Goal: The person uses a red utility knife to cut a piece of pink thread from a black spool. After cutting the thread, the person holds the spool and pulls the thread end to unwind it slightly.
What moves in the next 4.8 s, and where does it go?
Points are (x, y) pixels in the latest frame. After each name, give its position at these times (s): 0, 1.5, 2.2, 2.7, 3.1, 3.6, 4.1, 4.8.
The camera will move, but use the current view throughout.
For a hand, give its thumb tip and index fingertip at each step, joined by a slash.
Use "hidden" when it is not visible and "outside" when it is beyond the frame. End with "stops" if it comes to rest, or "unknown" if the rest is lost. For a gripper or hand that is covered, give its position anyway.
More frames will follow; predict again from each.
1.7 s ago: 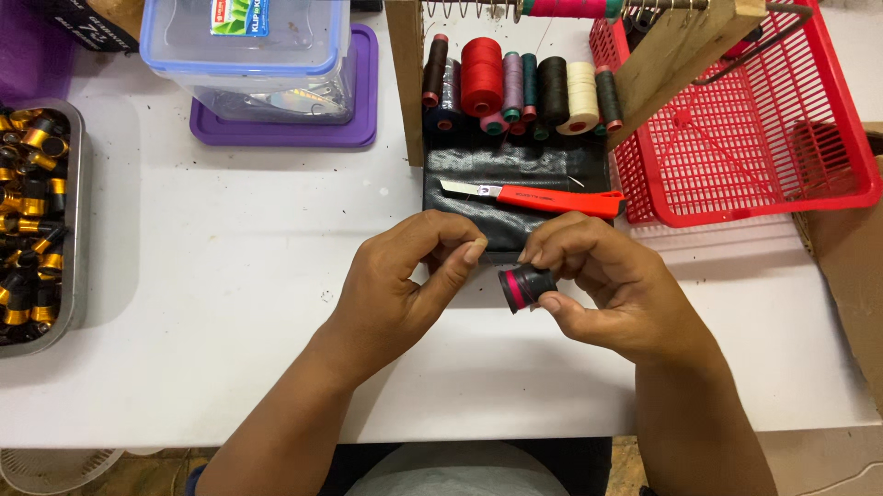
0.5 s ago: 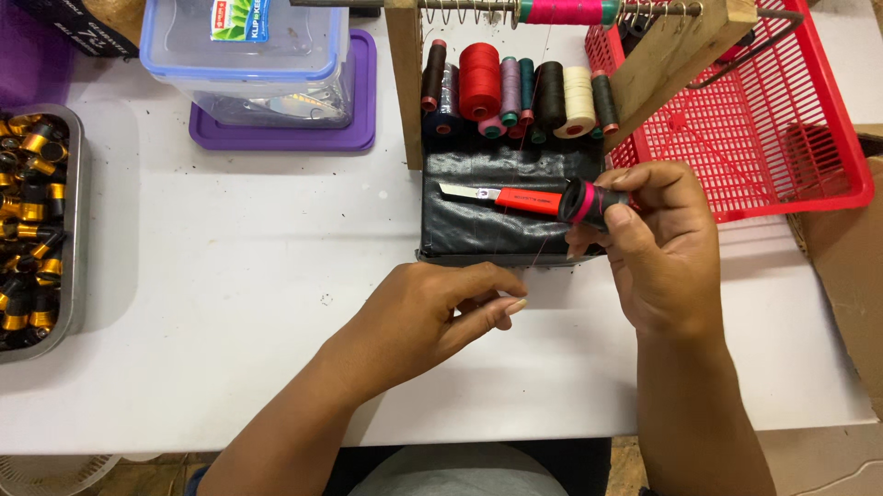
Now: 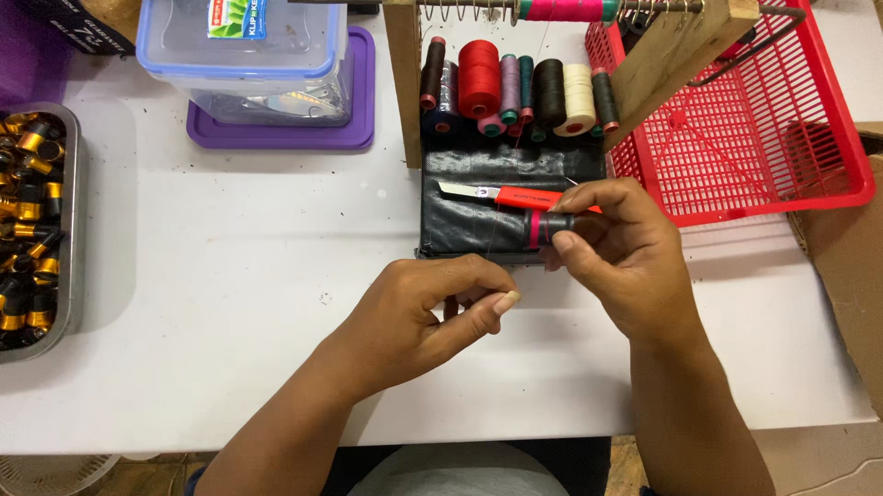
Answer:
black spool with pink thread band: (548, 229) (524, 287) (533, 268) (533, 262) stops
left hand: (508, 303)/(509, 307) (487, 257)/(487, 263) (499, 271)/(512, 263) (507, 291)/(513, 247) (513, 294)/(516, 242) (513, 292)/(515, 239) (511, 285)/(514, 238) (509, 275)/(513, 247)
right hand: (560, 238)/(573, 212) (538, 306)/(548, 274) (546, 289)/(564, 255) (545, 284)/(563, 252) (543, 285)/(550, 248) (536, 285)/(528, 254) (530, 286)/(534, 232) (515, 277)/(518, 238)

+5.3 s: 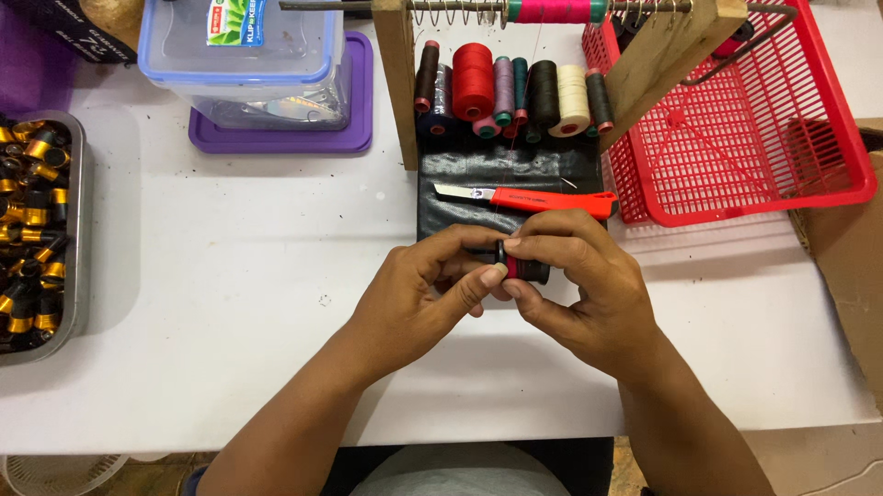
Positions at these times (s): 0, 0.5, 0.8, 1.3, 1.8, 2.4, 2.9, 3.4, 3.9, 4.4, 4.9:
left hand: (500, 272)/(512, 248) (492, 268)/(505, 256) (501, 278)/(512, 240) (507, 286)/(514, 240) (508, 287)/(518, 229) (505, 284)/(510, 230) (503, 286)/(506, 231) (504, 284)/(512, 229) (505, 288)/(511, 232) (498, 273)/(507, 237) (490, 259)/(502, 236)
right hand: (509, 282)/(511, 247) (509, 283)/(507, 247) (510, 282)/(514, 235) (503, 285)/(516, 240) (533, 276)/(527, 229) (526, 283)/(528, 226) (528, 270)/(513, 233) (526, 273)/(518, 227) (527, 275)/(518, 241) (514, 276)/(524, 235) (525, 273)/(513, 228)

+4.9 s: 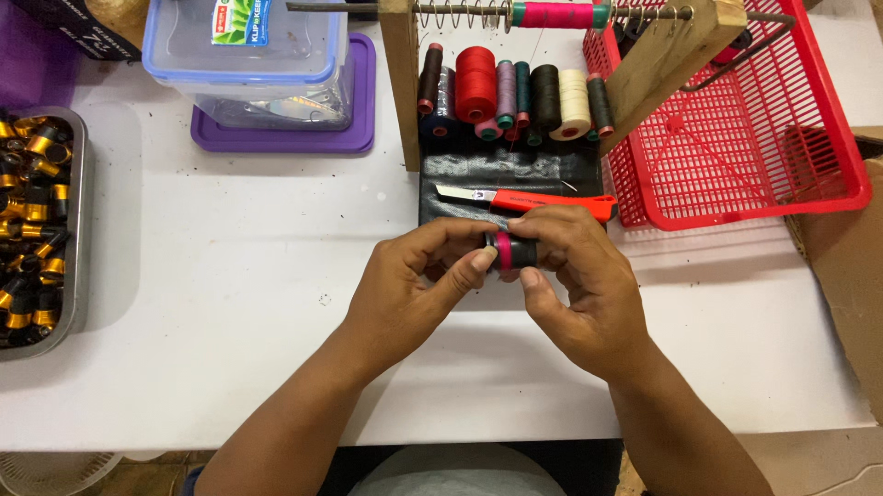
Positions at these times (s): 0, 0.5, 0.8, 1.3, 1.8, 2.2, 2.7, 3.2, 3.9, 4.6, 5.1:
black spool with pink thread band: (509, 251) (503, 253) (507, 250) (514, 243) (513, 247) (505, 248) (505, 253) (535, 238) (531, 227) (535, 222) (513, 244)
left hand: (491, 259)/(503, 236) (484, 248)/(495, 249) (482, 249)/(491, 245) (488, 259)/(494, 223) (494, 261)/(494, 241) (481, 246)/(487, 265) (483, 243)/(488, 278) (502, 280)/(501, 284) (499, 277)/(504, 273) (495, 282)/(496, 281) (469, 265)/(478, 265)
right hand: (525, 273)/(514, 228) (496, 275)/(508, 232) (517, 269)/(511, 229) (535, 256)/(526, 226) (504, 274)/(520, 226) (518, 270)/(518, 224) (501, 278)/(515, 224) (554, 257)/(550, 219) (560, 227)/(542, 210) (545, 236)/(542, 202) (531, 249)/(520, 223)

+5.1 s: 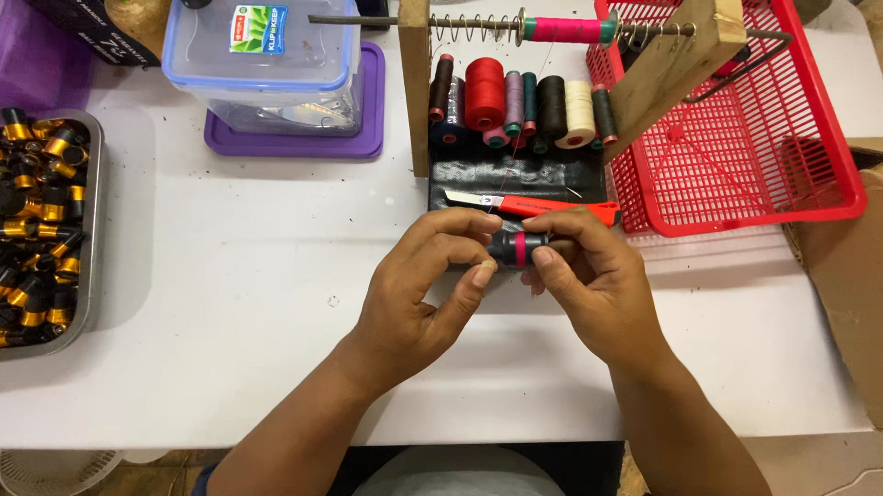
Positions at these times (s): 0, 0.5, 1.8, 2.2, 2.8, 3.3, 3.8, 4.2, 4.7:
black spool with pink thread band: (520, 248) (509, 277) (628, 290) (611, 202) (513, 272) (509, 300) (597, 313) (626, 210) (538, 239)
left hand: (481, 267)/(488, 268) (473, 255)/(480, 255) (500, 271)/(505, 248) (524, 311)/(523, 310) (480, 279)/(479, 283) (466, 249)/(468, 251) (498, 274)/(496, 271) (520, 318)/(526, 298) (501, 311)/(502, 315)
right hand: (538, 253)/(527, 228) (521, 284)/(511, 257) (679, 291)/(640, 259) (644, 205)/(637, 188) (524, 283)/(525, 254) (521, 319)/(521, 286) (632, 326)/(618, 285) (657, 213)/(653, 192) (546, 250)/(554, 222)

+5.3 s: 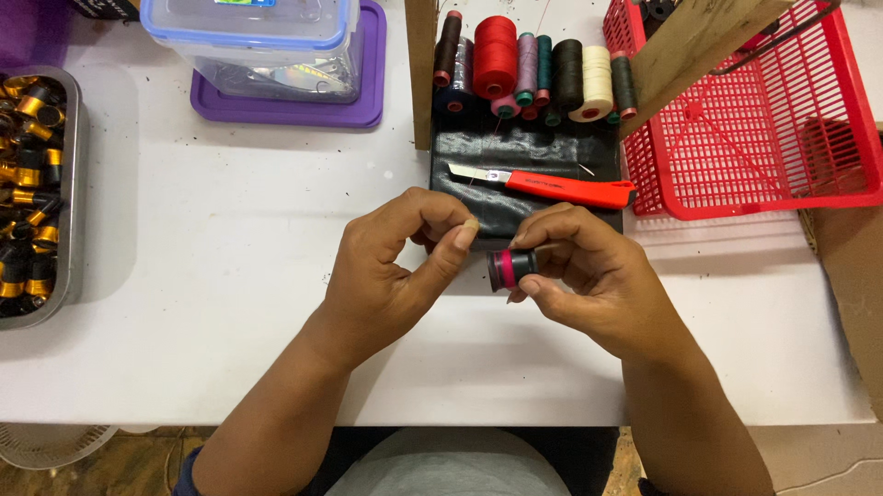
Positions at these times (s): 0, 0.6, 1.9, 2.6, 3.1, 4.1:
black spool with pink thread band: (512, 269) (542, 304) (529, 249) (521, 269) (531, 296) (565, 212)
left hand: (469, 231)/(467, 236) (478, 228)/(480, 229) (492, 267)/(491, 276) (469, 225)/(473, 230) (473, 223)/(476, 229) (498, 287)/(498, 295)
right hand: (522, 286)/(522, 250) (560, 326)/(560, 284) (538, 265)/(538, 234) (532, 292)/(532, 255) (545, 320)/(543, 280) (577, 225)/(584, 194)

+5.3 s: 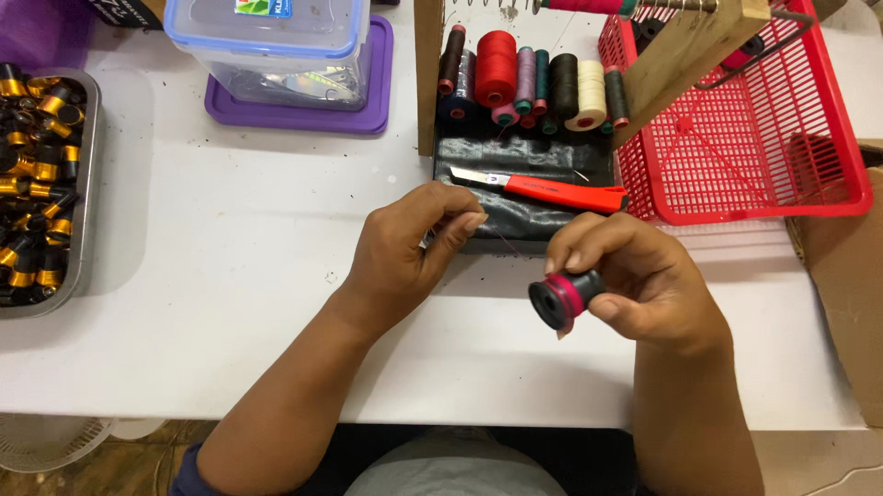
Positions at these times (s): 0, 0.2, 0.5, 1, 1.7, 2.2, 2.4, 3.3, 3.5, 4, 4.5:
black spool with pink thread band: (566, 296) (613, 267) (636, 229) (611, 197) (559, 204) (527, 256) (531, 262) (583, 205) (553, 221) (526, 262) (558, 277)
left hand: (475, 218)/(476, 219) (491, 230)/(492, 228) (495, 234)/(496, 235) (504, 235)/(502, 230) (511, 253)/(508, 253) (490, 231)/(487, 229) (490, 231)/(489, 227) (520, 267)/(517, 268) (512, 262)/(511, 260) (496, 241)/(495, 237) (502, 247)/(509, 225)
right hand: (597, 306)/(579, 267) (652, 274)/(628, 238) (678, 232)/(654, 201) (641, 200)/(637, 181) (573, 206)/(578, 189) (541, 264)/(540, 239) (543, 274)/(541, 247) (602, 208)/(606, 187) (564, 233)/(574, 206) (538, 276)/(539, 249) (586, 289)/(579, 252)

